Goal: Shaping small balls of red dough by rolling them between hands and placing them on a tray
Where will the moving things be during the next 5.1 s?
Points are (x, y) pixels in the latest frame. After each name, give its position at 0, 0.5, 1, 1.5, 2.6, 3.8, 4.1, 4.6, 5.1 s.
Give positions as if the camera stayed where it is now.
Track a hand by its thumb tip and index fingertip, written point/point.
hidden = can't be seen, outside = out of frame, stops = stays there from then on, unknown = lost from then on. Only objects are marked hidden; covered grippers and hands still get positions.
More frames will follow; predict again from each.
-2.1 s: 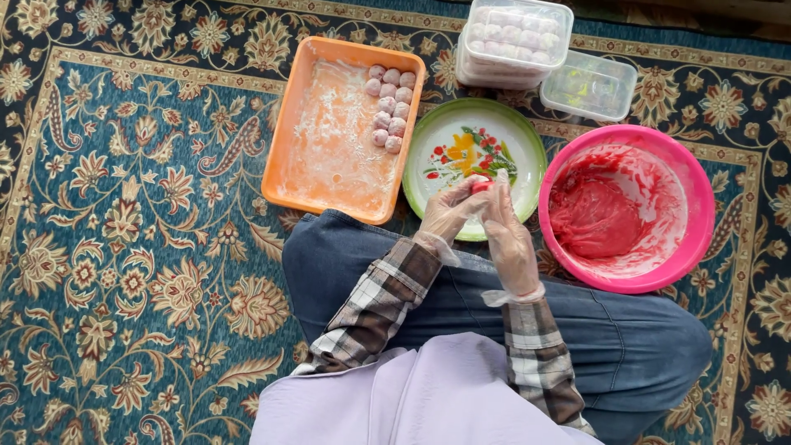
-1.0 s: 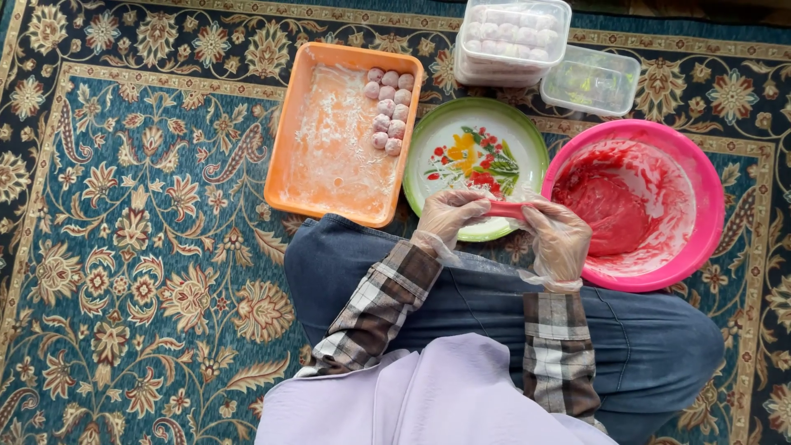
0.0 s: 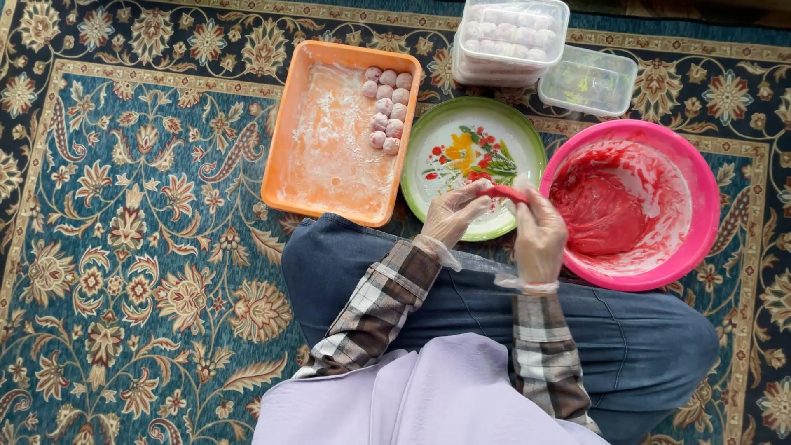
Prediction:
small piece of red dough: (504, 192) (485, 191) (487, 201) (502, 204) (484, 190) (478, 196) (476, 197) hidden hidden
left hand: (493, 200)/(488, 182) (479, 189)/(482, 176) (490, 206)/(486, 186) (484, 202)/(479, 189) (480, 193)/(477, 177) (470, 194)/(486, 178) (462, 189)/(484, 184) (444, 183)/(478, 176) (432, 179)/(478, 174)
right hand: (517, 207)/(521, 188) (499, 204)/(521, 180) (485, 203)/(495, 193) (516, 199)/(528, 192) (482, 213)/(492, 174) (459, 202)/(475, 159) (463, 212)/(495, 162) (451, 199)/(471, 149) (432, 274)/(447, 210)

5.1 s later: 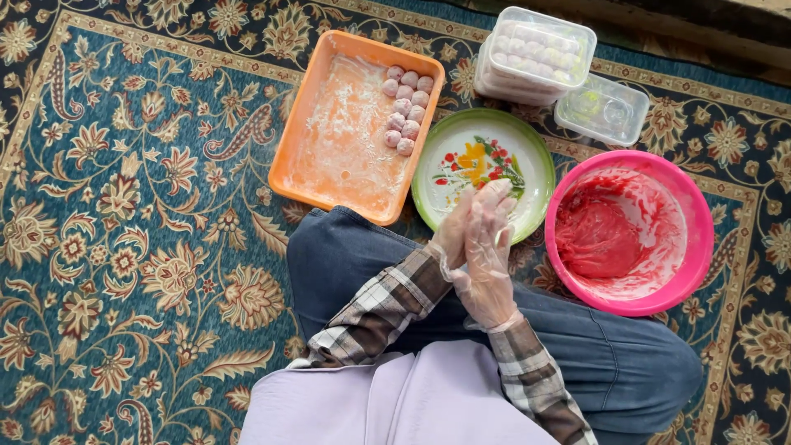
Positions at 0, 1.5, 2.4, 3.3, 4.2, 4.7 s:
small piece of red dough: hidden (511, 271) (551, 253) (543, 286) (525, 273) (540, 280)
left hand: (457, 184)/(501, 184) (488, 234)/(516, 216) (529, 245)/(546, 223) (558, 291)/(548, 275) (538, 281)/(527, 271) (556, 288)/(543, 275)
right hand: (453, 277)/(475, 216) (488, 343)/(524, 268) (541, 263)/(563, 242) (564, 291)/(561, 292) (538, 288)/(539, 283) (564, 287)/(559, 286)

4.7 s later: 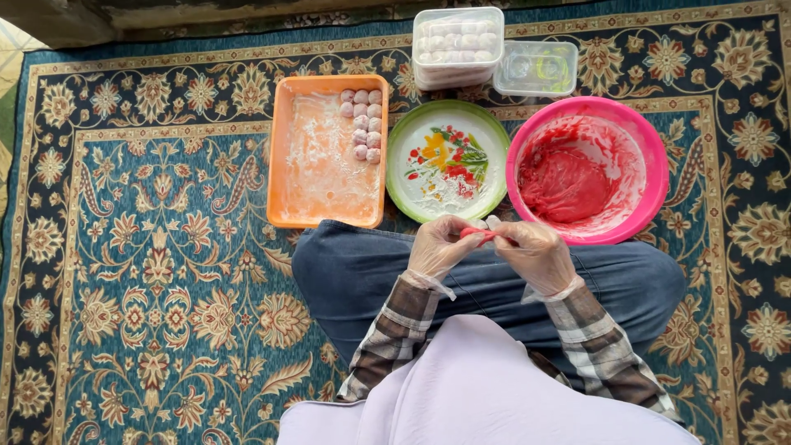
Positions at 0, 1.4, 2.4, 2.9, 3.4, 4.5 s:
small piece of red dough: (476, 234) (449, 216) (464, 220) (460, 227) hidden (464, 235)
left hand: (486, 236)/(479, 229) (450, 214)/(448, 204) (461, 217)/(472, 210) (460, 224)/(464, 213) (431, 263)/(453, 208) (458, 239)/(474, 211)
right hand: (497, 233)/(491, 234) (488, 226)/(493, 203) (463, 223)/(463, 209) (459, 236)/(457, 189) (434, 286)/(435, 215) (450, 250)/(457, 172)

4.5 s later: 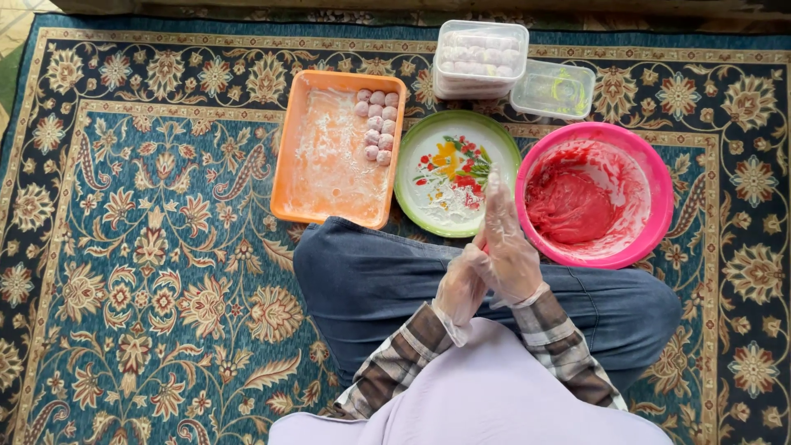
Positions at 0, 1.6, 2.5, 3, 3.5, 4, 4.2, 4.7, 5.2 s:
small piece of red dough: (486, 247) hidden hidden hidden (470, 232) (466, 243) (468, 237) (473, 223) (478, 211)
left hand: (477, 250)/(495, 224) (471, 243)/(486, 221) (430, 239)/(448, 182) (429, 209)/(461, 192) (441, 220)/(471, 199) (427, 208)/(472, 192) (431, 211)/(481, 195) (423, 230)/(452, 192) (331, 160)/(367, 143)
right hand: (475, 261)/(487, 183) (455, 273)/(464, 196) (448, 249)/(458, 176) (434, 323)/(445, 245) (456, 248)/(472, 182) (487, 293)/(486, 213) (444, 315)/(449, 240) (447, 229)/(452, 200) (474, 200)/(472, 199)

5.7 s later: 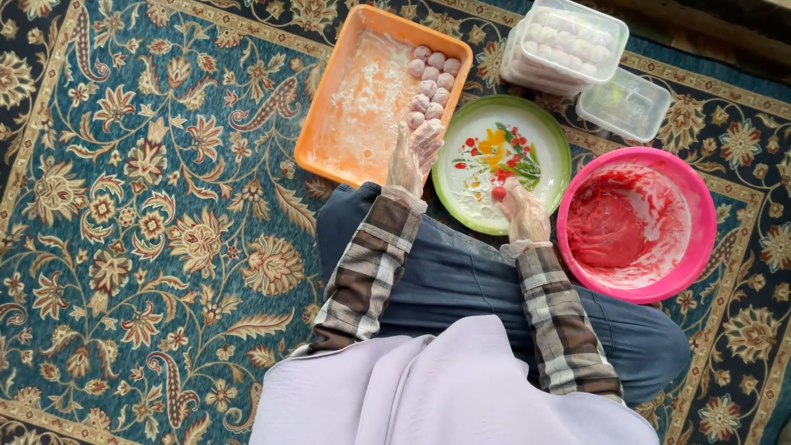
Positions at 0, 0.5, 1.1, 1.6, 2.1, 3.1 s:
left hand: (400, 123)/(432, 124) (456, 150)/(454, 142) (478, 200)/(472, 197) (499, 202)/(502, 188) (509, 208)/(508, 200) (500, 188)/(493, 186)
right hand: (512, 179)/(508, 179) (514, 212)/(516, 200) (618, 237)/(623, 227) (578, 236)/(581, 225) (567, 235)/(567, 223) (569, 235)/(567, 223)

